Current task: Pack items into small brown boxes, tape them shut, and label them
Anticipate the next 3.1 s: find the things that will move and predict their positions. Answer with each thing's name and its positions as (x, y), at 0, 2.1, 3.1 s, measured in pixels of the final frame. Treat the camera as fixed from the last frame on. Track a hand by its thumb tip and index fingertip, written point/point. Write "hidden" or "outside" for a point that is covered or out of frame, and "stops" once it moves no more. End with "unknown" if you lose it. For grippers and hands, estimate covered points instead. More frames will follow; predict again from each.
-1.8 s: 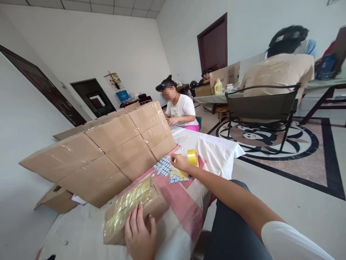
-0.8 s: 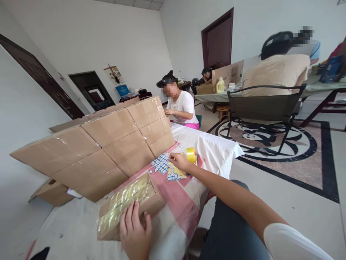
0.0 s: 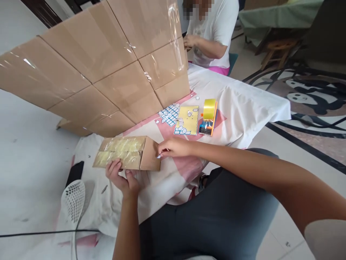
small brown taped box: (128, 153) (125, 155) (247, 51)
small white label sticker: (159, 156) (154, 156) (255, 78)
left hand: (129, 170)/(122, 165) (134, 165)/(129, 160) (228, 71)/(244, 63)
right hand: (162, 155)/(161, 158) (157, 161)/(155, 145) (253, 79)/(266, 68)

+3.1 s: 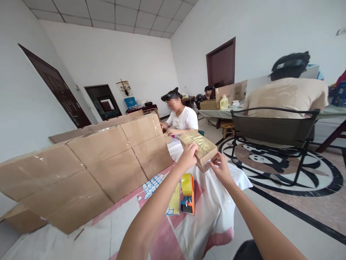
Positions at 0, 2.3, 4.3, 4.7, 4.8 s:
small brown taped box: (198, 148) (183, 151) stops
small brown taped box: (23, 219) outside outside stops
purple tissue pack: hidden (34, 220) (147, 195) (143, 202) (138, 208)
large taped cardboard divider: (89, 170) (89, 170) (105, 162) stops
small white label sticker: (209, 161) hidden (188, 158) stops
left hand: (191, 157)/(198, 154) (20, 237)/(19, 238) (53, 218)/(24, 221) (62, 211)/(42, 211) (63, 206)/(45, 207)
right hand: (208, 161)/(213, 153) (22, 242)/(27, 240) (156, 214)/(160, 191) (156, 220)/(156, 198) (154, 226)/(151, 204)

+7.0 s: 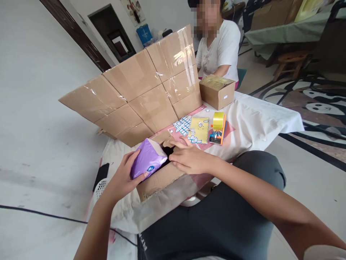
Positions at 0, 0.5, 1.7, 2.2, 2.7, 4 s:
small brown taped box: (161, 168) (163, 165) (159, 161) (158, 158) (159, 161) (161, 159)
left hand: (145, 171)/(140, 150) (147, 171)/(143, 150) (149, 195)/(142, 168) (138, 168)/(128, 159) (139, 167)/(141, 158) (163, 163)/(161, 151)
right hand: (175, 163)/(172, 164) (174, 152)/(171, 147) (174, 150)/(168, 147) (176, 130)/(174, 123) (172, 144)/(168, 136) unknown

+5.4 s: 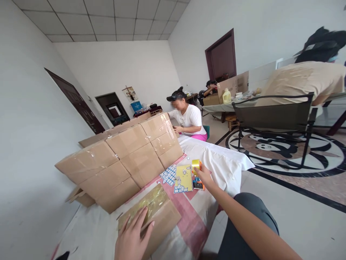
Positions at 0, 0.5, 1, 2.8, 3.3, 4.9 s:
small brown taped box: (150, 215) (150, 218) (149, 217) (149, 216) (143, 224) (143, 224)
tape dispenser with yellow tape: hidden hidden (197, 174) (195, 172) (188, 192) (191, 197)
left hand: (151, 223)/(147, 209) (147, 226)/(144, 212) (145, 230)/(141, 214) (139, 229)/(138, 219) (177, 189)/(173, 178) (202, 224)/(205, 228)

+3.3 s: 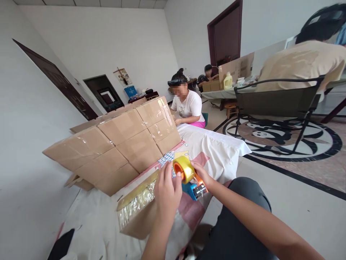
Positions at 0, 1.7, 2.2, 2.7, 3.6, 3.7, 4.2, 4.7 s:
small brown taped box: (139, 208) (139, 208) (139, 208) (139, 208) (139, 208) (139, 208) (138, 204) (141, 201)
tape dispenser with yellow tape: (188, 177) (190, 181) (226, 185) (211, 173) (196, 160) stops
left hand: (176, 175)/(173, 164) (202, 206)/(205, 210) unknown
right hand: (190, 161)/(186, 165) (196, 159)/(200, 182) (211, 158)/(201, 166) unknown

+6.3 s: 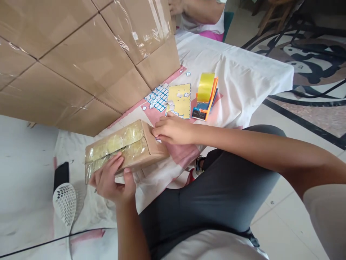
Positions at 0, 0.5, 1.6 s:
right hand: (159, 136)/(160, 139) (158, 142)/(155, 142) (168, 145)/(155, 141)

